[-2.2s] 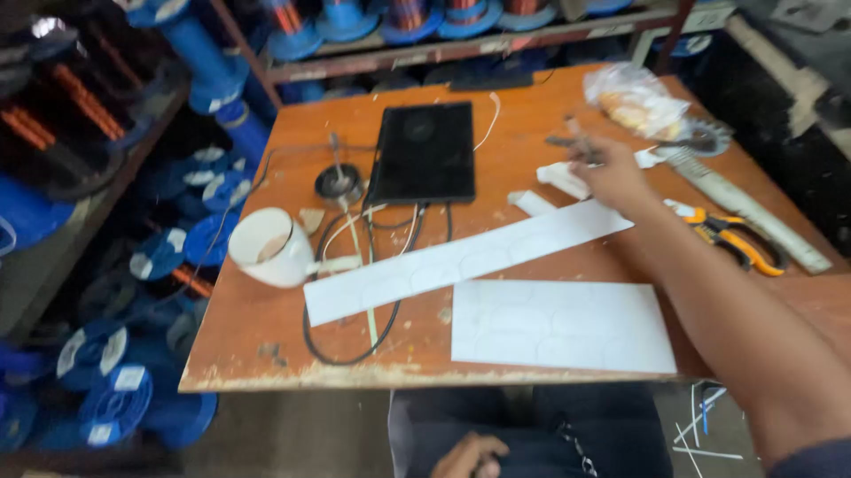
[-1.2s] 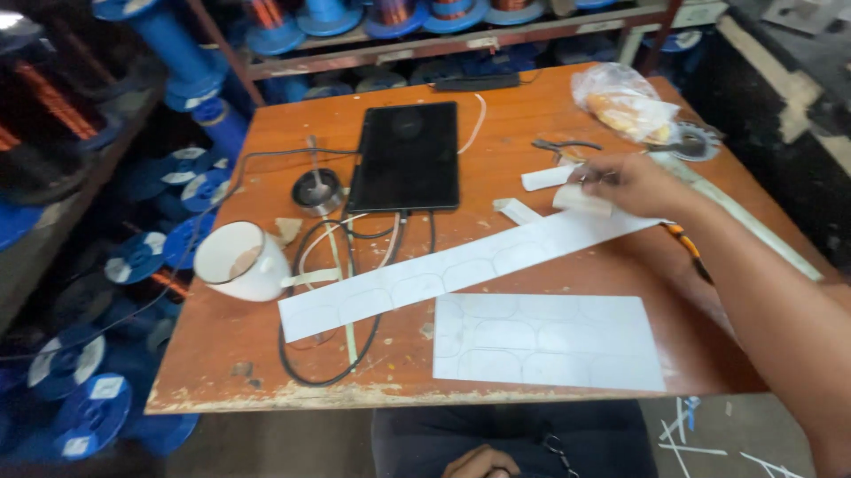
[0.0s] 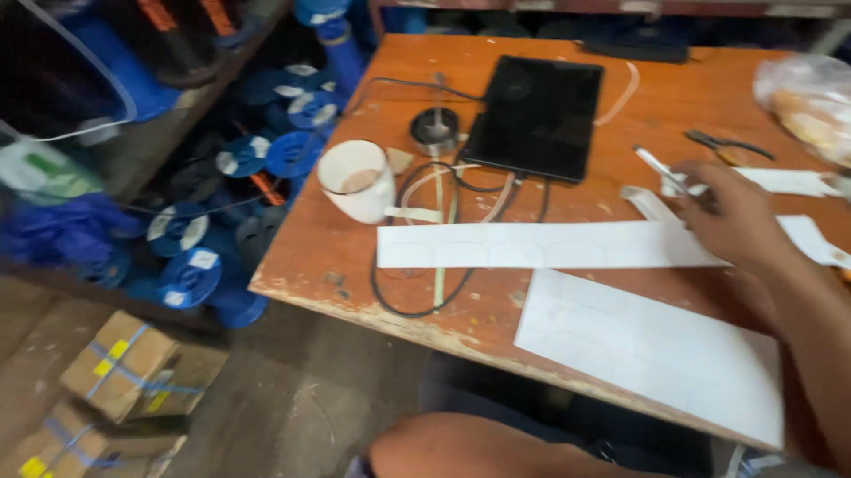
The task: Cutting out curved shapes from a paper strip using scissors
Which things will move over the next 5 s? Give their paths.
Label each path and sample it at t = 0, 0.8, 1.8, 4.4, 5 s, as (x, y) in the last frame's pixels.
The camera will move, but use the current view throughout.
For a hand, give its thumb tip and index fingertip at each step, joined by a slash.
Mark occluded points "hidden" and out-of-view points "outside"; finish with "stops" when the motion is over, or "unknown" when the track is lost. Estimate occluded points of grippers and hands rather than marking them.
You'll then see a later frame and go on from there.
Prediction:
wide white paper sheet with drawn curves: (649, 352) (649, 352) (649, 352) (603, 329) (617, 337)
ballpoint pen: (665, 174) (716, 180) (673, 229) hidden (641, 137)
left hand: outside (611, 205)/(624, 169) (622, 233)/(642, 180) (555, 373)/(563, 343) (489, 377)/(495, 376)
right hand: (684, 199)/(677, 175) (690, 185)/(702, 172) (637, 233)/(640, 228) (682, 408)/(672, 346) (717, 432)/(691, 386)

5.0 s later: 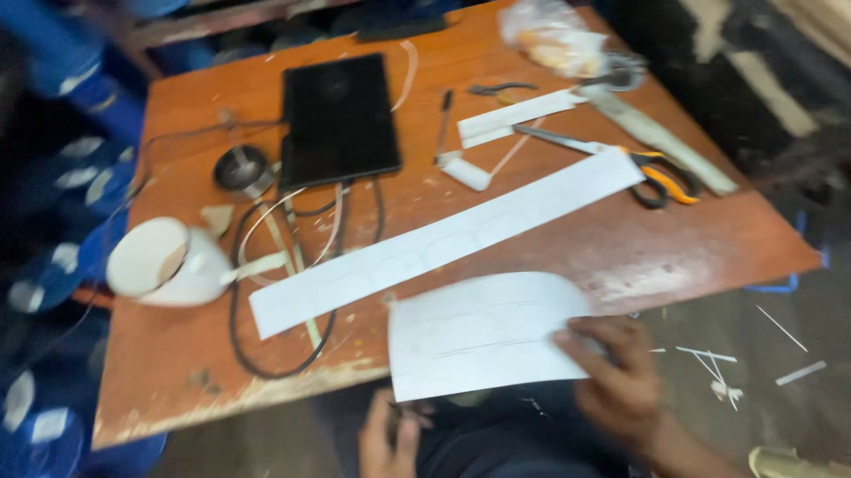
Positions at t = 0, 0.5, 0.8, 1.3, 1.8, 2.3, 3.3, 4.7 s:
long white paper strip with drawn curves: (449, 243) (449, 243) (449, 243) (449, 243) (449, 243) (449, 243) (434, 381) (403, 232)
wide white paper sheet with drawn curves: (487, 335) (427, 342) (409, 345) (386, 365) (409, 243) (537, 145) (529, 165) (529, 165)
orange and black scissors: (636, 162) (636, 162) (627, 155) (666, 178) (717, 207) (783, 245) (646, 356) (539, 328)
left hand: (410, 411)/(417, 403) (415, 363)/(383, 335) (426, 376)/(402, 350) (388, 392)/(379, 371) (402, 258)/(387, 242) (537, 161)/(541, 173) (410, 430)/(417, 416) (490, 376)/(488, 353)
right hand: (594, 362)/(560, 339) (667, 214)/(639, 199) (650, 177)/(645, 146) unknown

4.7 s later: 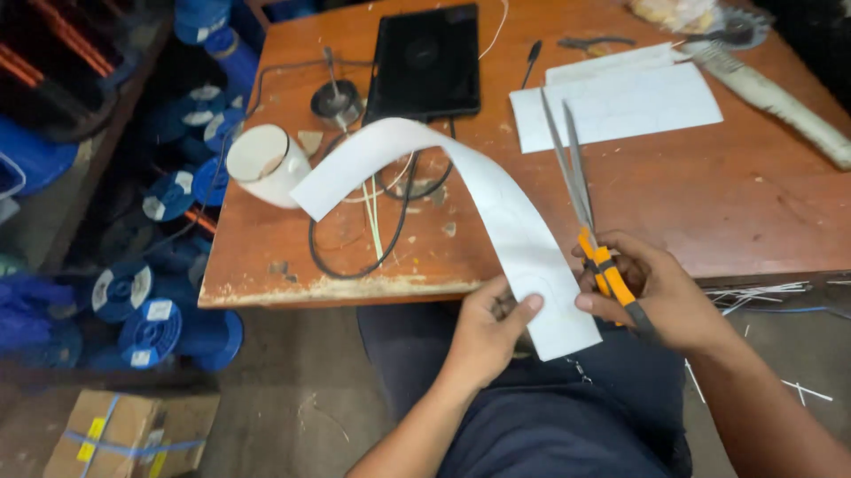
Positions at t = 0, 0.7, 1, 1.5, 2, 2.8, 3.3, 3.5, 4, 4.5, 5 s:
long white paper strip with drawn curves: (472, 166) (486, 141) (472, 146) (454, 148) (438, 145) (432, 145) (437, 144) (440, 152) (462, 156) (481, 164) (485, 166)
orange and black scissors: (594, 252) (607, 348) (590, 343) (582, 346) (580, 342) (584, 343) (581, 344) stops
left hand: (537, 298)/(538, 281) (555, 256)/(543, 218) (551, 268)/(527, 237) (543, 273)/(514, 237) (536, 282)/(506, 235) (540, 283)/(504, 234) (541, 287)/(505, 232) (519, 264)/(494, 214) (515, 254)/(492, 190) (534, 280)/(503, 202) (538, 284)/(499, 203)
right hand: (580, 306)/(578, 256) (593, 426)/(586, 361) (576, 414)/(575, 360) (573, 416)/(570, 364) (571, 404)/(568, 364) (569, 396)/(571, 367) (563, 395)/(568, 370) (561, 395)/(564, 371) (560, 395)/(564, 370) (557, 384)/(556, 361) (555, 384)/(558, 361)

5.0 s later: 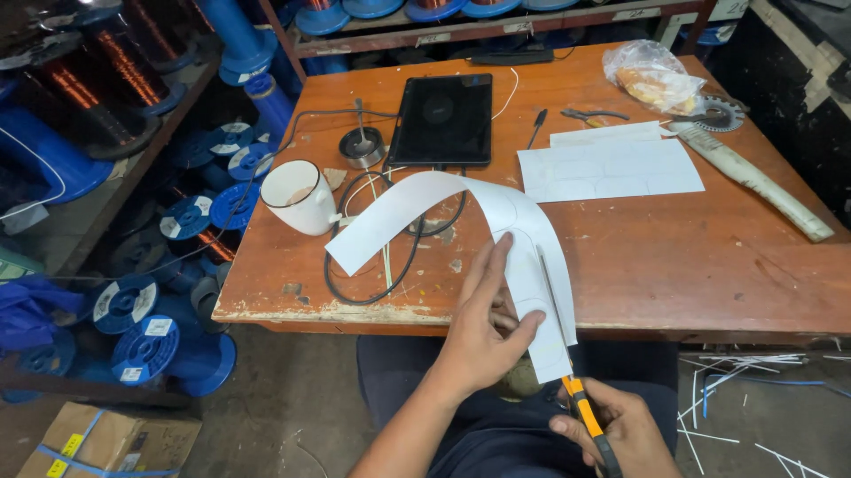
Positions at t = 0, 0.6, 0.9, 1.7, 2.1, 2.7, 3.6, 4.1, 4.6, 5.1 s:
long white paper strip with drawn curves: (500, 204) (502, 200) (517, 203) (520, 219) (506, 231) (522, 255) (512, 277) (527, 281) (526, 284) (527, 306)
orange and black scissors: (572, 382) (568, 388) (581, 397) (579, 405) (572, 413) (580, 431) (575, 431) (546, 274) (544, 274) (535, 270)
left hand: (538, 316)/(508, 240) (514, 264)/(498, 206) (535, 294)/(516, 226) (539, 307)/(509, 227) (516, 264)/(500, 204) (536, 306)/(518, 232) (506, 252)/(494, 195) (532, 297)/(515, 229) (536, 299)/(516, 230) (523, 271)/(504, 212)
right hand: (550, 422)/(554, 400) (547, 425)/(553, 408) (551, 415)/(549, 383) (543, 414)/(539, 383) (538, 419)/(536, 383) (539, 413)/(538, 379) (540, 420)/(536, 419) (537, 423)/(533, 373) (540, 420)/(530, 380) (536, 413)/(529, 383)

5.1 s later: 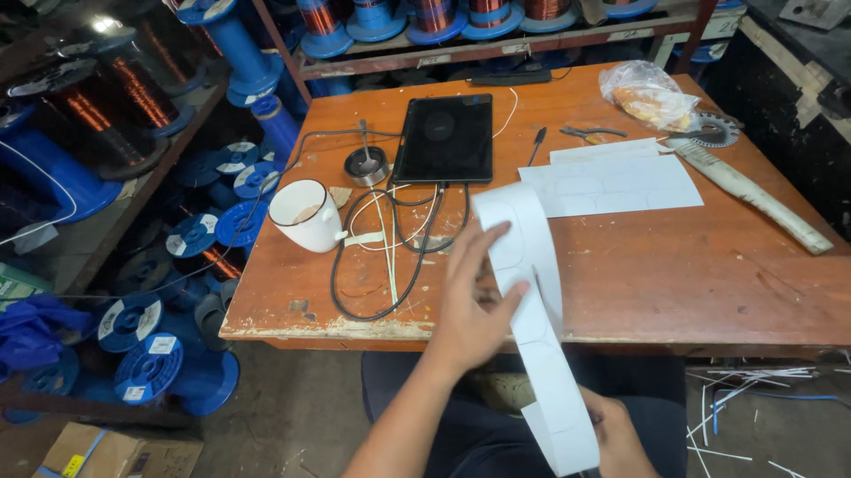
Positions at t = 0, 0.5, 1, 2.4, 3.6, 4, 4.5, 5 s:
long white paper strip with drawn curves: (532, 321) (548, 332) (547, 341) (551, 352) (559, 371) (561, 374) (541, 379) (556, 372)
orange and black scissors: (539, 285) (556, 289) (553, 291) (550, 273) (559, 264) (560, 255) (568, 392) (552, 248)
left hand: (526, 287)/(507, 230) (535, 311)/(524, 249) (541, 317)/(526, 248) (539, 309)/(521, 240) (543, 307)/(533, 246) (548, 309)/(535, 245) (530, 270)/(524, 216) (545, 290)/(533, 226)
right hand: (543, 430)/(535, 399) (550, 432)/(542, 392) (557, 432)/(547, 382) (561, 403)/(552, 370) (551, 395)/(544, 364) (547, 400)/(547, 353) (532, 411)/(533, 377) (533, 379)/(534, 342)

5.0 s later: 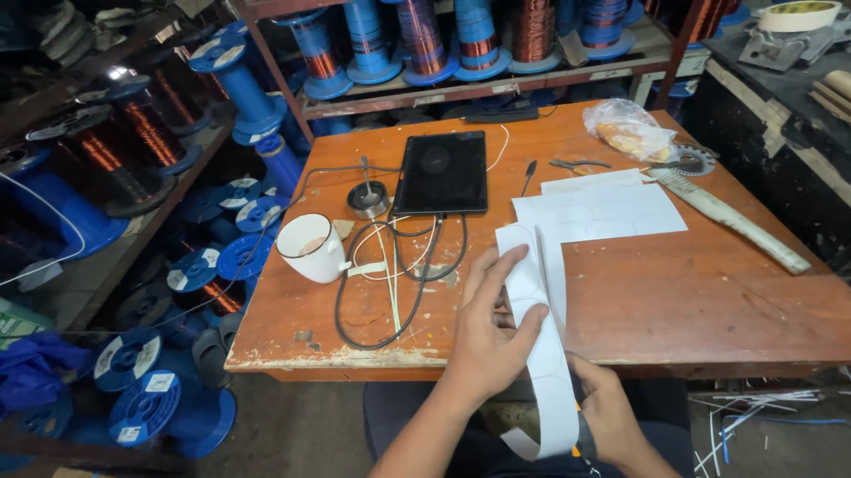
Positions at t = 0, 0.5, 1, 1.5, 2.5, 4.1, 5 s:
long white paper strip with drawn curves: (553, 392) (544, 372) (523, 289) (496, 289) (408, 415) (426, 366) (440, 303)
orange and black scissors: (544, 272) (565, 358) (542, 257) (525, 235) (606, 276) (583, 280) (583, 280)
narrow white paper offcut: hidden hidden (551, 355) (551, 355) (532, 329) hidden (547, 170)
left hand: (537, 311)/(523, 252) (536, 281)/(523, 224) (522, 200)/(513, 144) (491, 188)/(485, 143) (543, 400)/(527, 342) (415, 375)/(383, 322) (424, 281)/(425, 266)
right hand: (533, 401)/(532, 364) (537, 365)/(531, 343) (506, 276)/(517, 248) (512, 251)/(515, 244) (652, 291)/(608, 274) (504, 151)/(504, 142) (565, 172)/(559, 161)

